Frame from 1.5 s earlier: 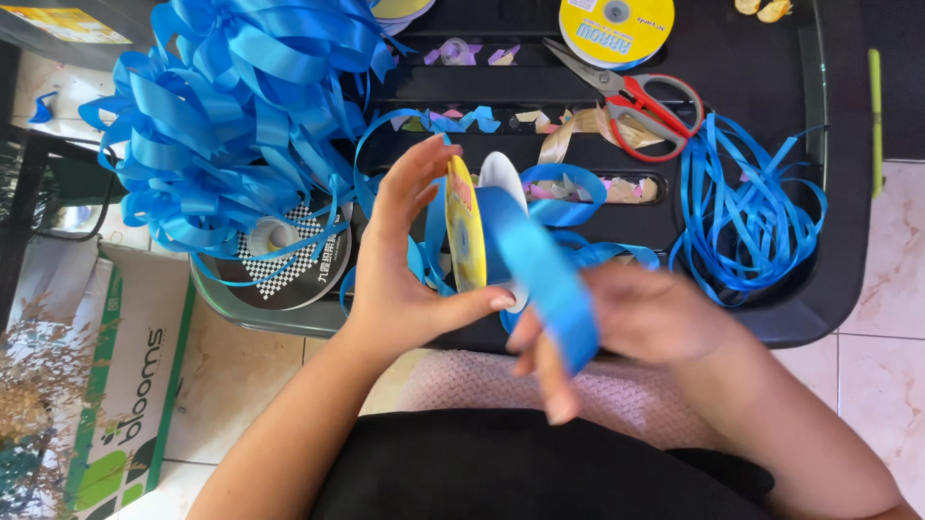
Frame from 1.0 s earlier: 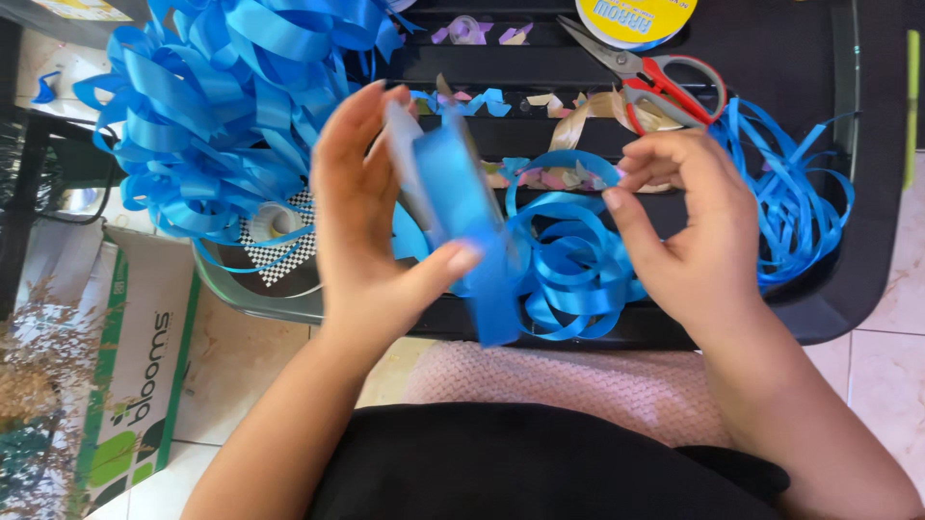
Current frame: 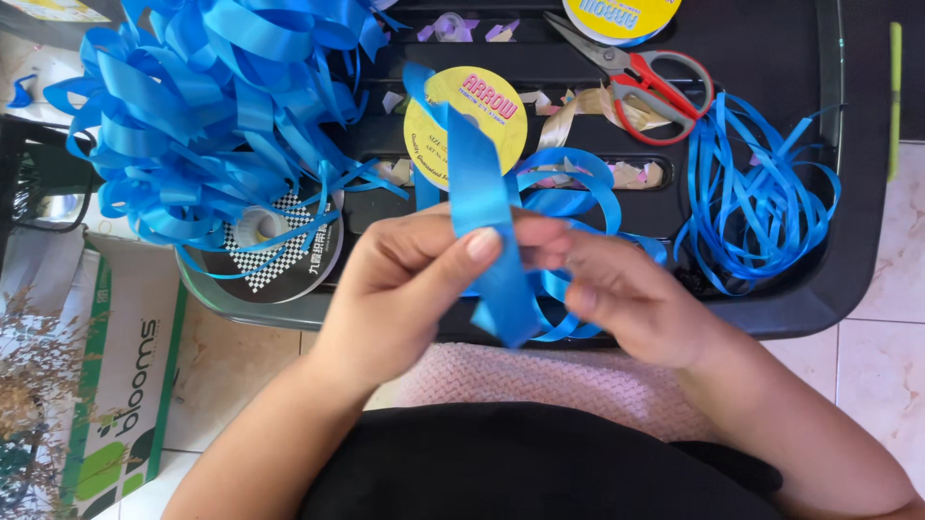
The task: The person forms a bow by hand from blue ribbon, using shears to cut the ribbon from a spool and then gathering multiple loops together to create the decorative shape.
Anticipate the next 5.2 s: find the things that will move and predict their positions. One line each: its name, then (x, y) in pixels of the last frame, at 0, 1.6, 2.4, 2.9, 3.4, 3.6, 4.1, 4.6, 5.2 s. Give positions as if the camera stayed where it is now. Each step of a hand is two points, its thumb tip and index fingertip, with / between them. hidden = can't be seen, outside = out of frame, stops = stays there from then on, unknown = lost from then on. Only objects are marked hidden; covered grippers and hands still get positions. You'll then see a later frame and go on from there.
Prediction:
wide blue satin ribbon: (484, 224) (553, 355) (531, 309) (525, 241) (604, 200) (599, 181) (560, 175) (586, 179) (552, 172)
left hand: (495, 242)/(546, 234) (514, 345)/(502, 346) (517, 268)/(485, 277) (484, 220)/(474, 209) (546, 184)/(563, 166) (523, 149)/(533, 139) (544, 160)/(562, 176) (573, 201)/(580, 197) (538, 191)/(541, 193)

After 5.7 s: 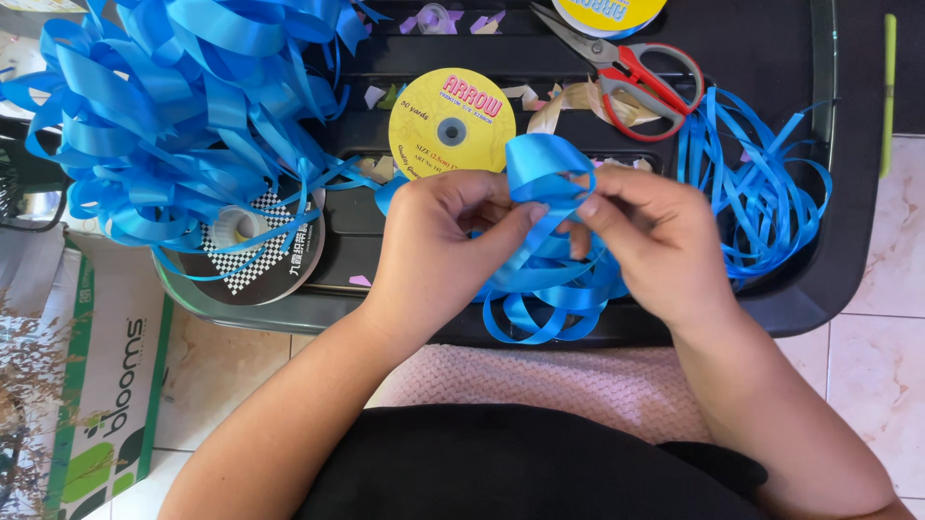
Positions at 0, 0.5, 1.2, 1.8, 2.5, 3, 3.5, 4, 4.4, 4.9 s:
wide blue satin ribbon: (546, 176) (549, 187) (572, 180) (602, 159) (583, 163) (484, 125) (572, 176) (572, 182) (518, 199) (532, 178)
left hand: (540, 209)/(538, 214) (536, 211)/(531, 218) (560, 224)/(551, 203) (535, 243)/(525, 245) (557, 188)/(557, 190) (318, 72)/(334, 93) (539, 194)/(532, 189) (538, 205)/(534, 202) (497, 206)/(490, 214) (523, 192)/(515, 196)
right hand: (583, 195)/(562, 201) (559, 227)/(568, 191) (576, 204)/(597, 192) (597, 184)/(607, 179) (580, 198)/(594, 185) (659, 189)/(663, 163) (610, 220)/(605, 195) (599, 234)/(591, 189) (774, 52)/(788, 5) (549, 252)/(574, 149)

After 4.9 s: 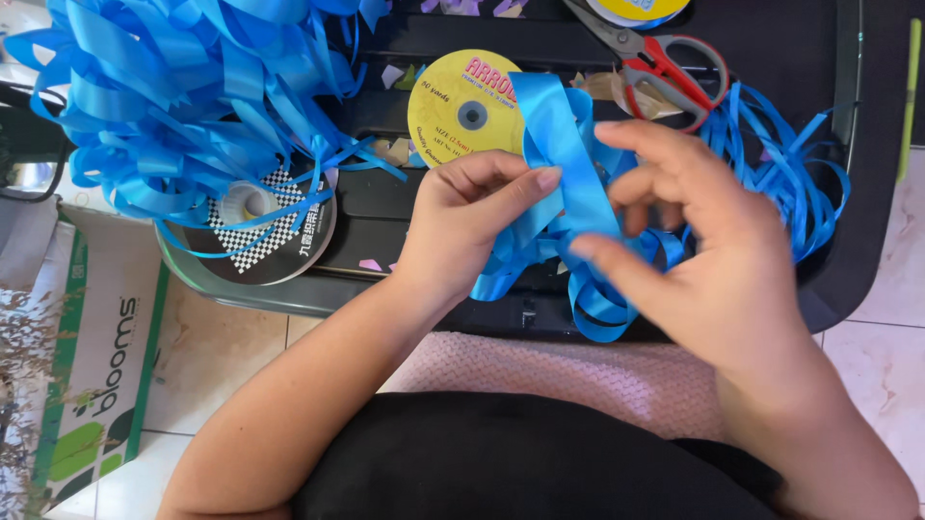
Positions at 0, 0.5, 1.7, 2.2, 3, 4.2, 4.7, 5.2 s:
wide blue satin ribbon: (561, 166) (575, 191) (575, 179) (583, 167) (556, 182) (586, 170) (597, 203) (603, 160)
left hand: (550, 180)/(543, 185) (566, 213)/(575, 203) (554, 189)/(556, 197) (560, 205)/(560, 190) (570, 219)/(572, 220) (541, 171)/(524, 177) (508, 144)/(498, 148) (566, 175)/(570, 193)
right hand: (575, 242)/(611, 137) (632, 221)/(615, 229) (590, 216)/(596, 186) (596, 196)/(611, 187) (571, 221)/(570, 194) (589, 205)/(591, 174) (621, 239)/(614, 195) (606, 181)/(630, 163)

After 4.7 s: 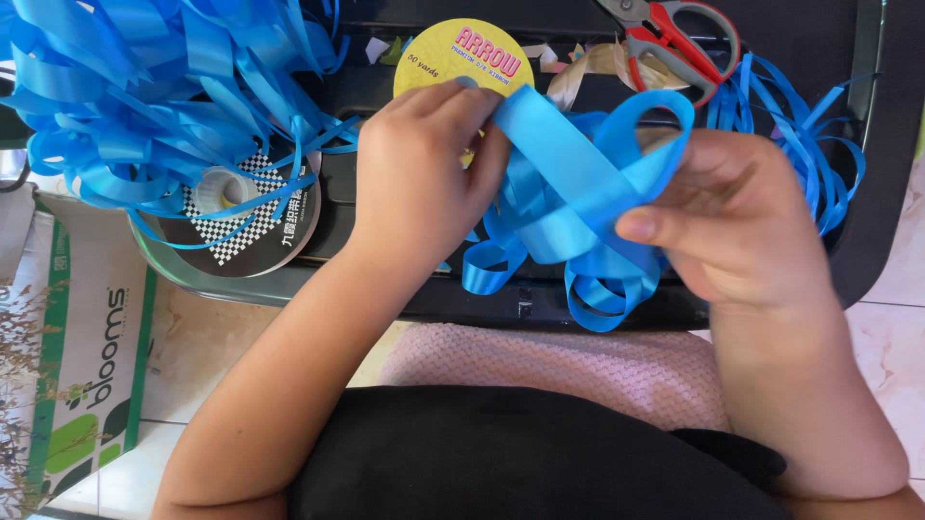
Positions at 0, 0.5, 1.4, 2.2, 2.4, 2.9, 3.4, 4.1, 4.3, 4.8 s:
wide blue satin ribbon: (596, 185) (602, 137) (587, 159) (489, 79) (494, 91) (527, 110) (426, 34) (587, 143) (592, 141) (582, 142)
left hand: (498, 120)/(487, 125) (561, 154)/(566, 175) (588, 217)/(566, 193) (451, 94)/(440, 110) (415, 78)/(409, 93) (465, 91)/(461, 94) (387, 53)/(369, 97) (574, 185)/(565, 148) (576, 186)/(569, 150) (572, 171)/(542, 202)
right hand: (621, 224)/(614, 176) (605, 160)/(632, 140) (600, 177)/(688, 110) (842, 103)/(838, 60) (740, 154)/(722, 145) (665, 257)/(602, 173) (802, 210)/(782, 238) (585, 178)/(606, 198) (582, 175)/(615, 202) (549, 194)/(584, 227)

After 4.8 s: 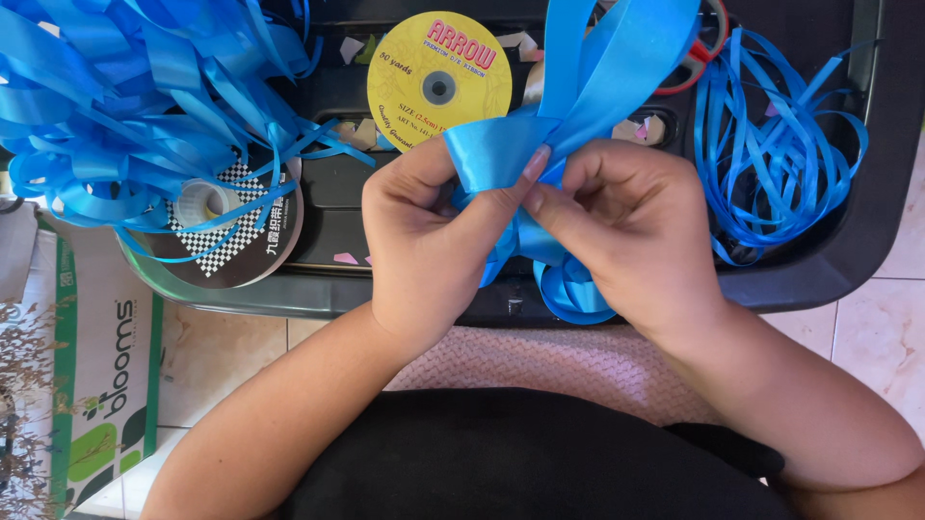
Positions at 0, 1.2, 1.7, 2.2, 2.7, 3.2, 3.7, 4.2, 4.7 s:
wide blue satin ribbon: (552, 133) (547, 224) (555, 233) (582, 196) (678, 64) (700, 195) (572, 180) (562, 146) (569, 148)
left hand: (539, 164)/(511, 198) (537, 220)/(464, 251) (526, 247)/(466, 257) (508, 251)/(524, 134) (274, 123)/(260, 50) (484, 191)/(508, 113) (488, 130)/(506, 103) (507, 151)/(497, 152) (496, 147)/(451, 214)
right hand: (525, 188)/(562, 221) (548, 243)/(557, 235) (609, 215)/(567, 188) (620, 218)/(611, 188) unknown

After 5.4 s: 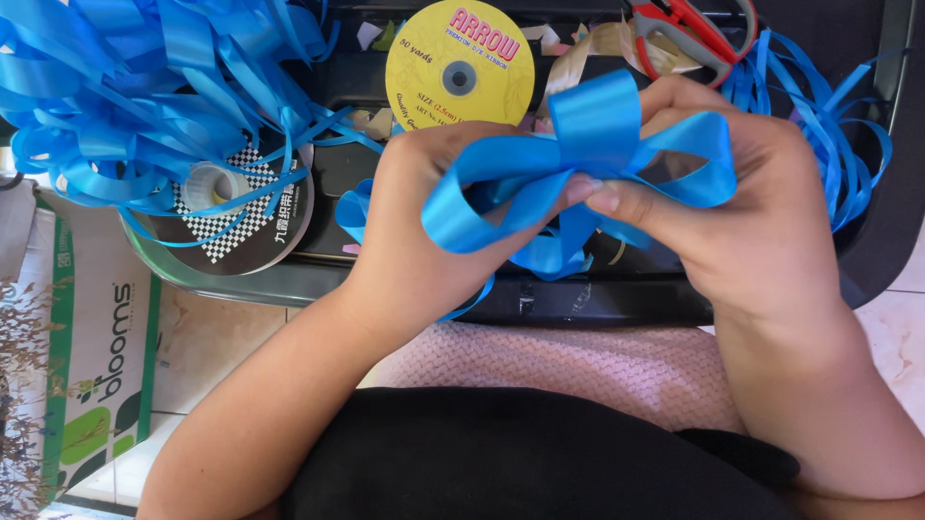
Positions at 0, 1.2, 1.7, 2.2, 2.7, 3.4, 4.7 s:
wide blue satin ribbon: (585, 162) (580, 182) (505, 161) (516, 125) (605, 139) (563, 131) (577, 166)
left hand: (584, 192)/(552, 193) (588, 204)/(485, 208) (479, 161)/(412, 183) (482, 126)/(451, 146) (565, 166)/(539, 187) (555, 146)/(493, 197) (559, 179)/(471, 205)
right hand: (576, 195)/(602, 174) (581, 204)/(619, 110) (806, 179)/(804, 139) (886, 49)/(826, 66) (609, 216)/(618, 225) (565, 171)/(577, 196) (565, 198)/(607, 90)

